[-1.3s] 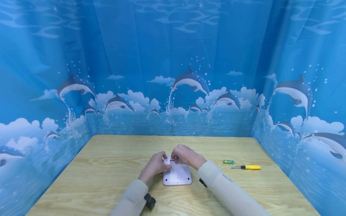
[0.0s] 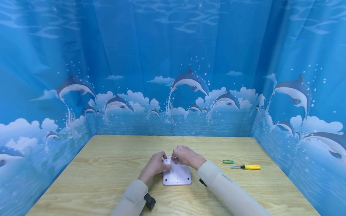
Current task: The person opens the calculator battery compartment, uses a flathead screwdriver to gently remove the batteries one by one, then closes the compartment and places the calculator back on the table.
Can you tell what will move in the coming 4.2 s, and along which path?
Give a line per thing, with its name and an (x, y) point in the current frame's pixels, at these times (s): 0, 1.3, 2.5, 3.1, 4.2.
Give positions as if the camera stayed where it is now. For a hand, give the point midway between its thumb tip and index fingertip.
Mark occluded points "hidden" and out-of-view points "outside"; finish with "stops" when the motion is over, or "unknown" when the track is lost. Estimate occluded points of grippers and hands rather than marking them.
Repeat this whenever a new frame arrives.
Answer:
right hand: (173, 161) (177, 161) (175, 161) (177, 157) (183, 163)

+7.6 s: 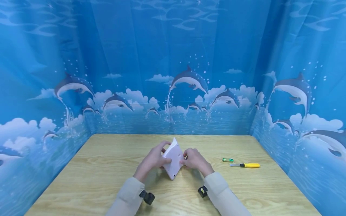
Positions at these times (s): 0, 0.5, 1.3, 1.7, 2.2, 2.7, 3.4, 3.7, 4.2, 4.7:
pink and white calculator: (173, 159) (173, 159) (175, 158) (177, 158) (180, 159) (181, 161) (181, 163) (180, 164) (178, 163) (177, 162)
left hand: (170, 153) (169, 154) (174, 156) (177, 159) (179, 162) (182, 166) (184, 167) (179, 162) (168, 159) (165, 159)
right hand: (181, 162) (181, 159) (185, 144) (183, 143) (183, 146) (185, 148) stops

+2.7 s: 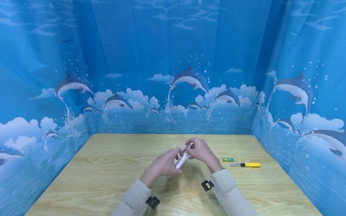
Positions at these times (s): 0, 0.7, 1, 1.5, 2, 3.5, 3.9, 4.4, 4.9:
left hand: (182, 165) (184, 166) (180, 162) (169, 159) (165, 159) stops
right hand: (185, 147) (187, 150) (188, 149) (186, 149) (186, 148) (182, 150) (182, 152) stops

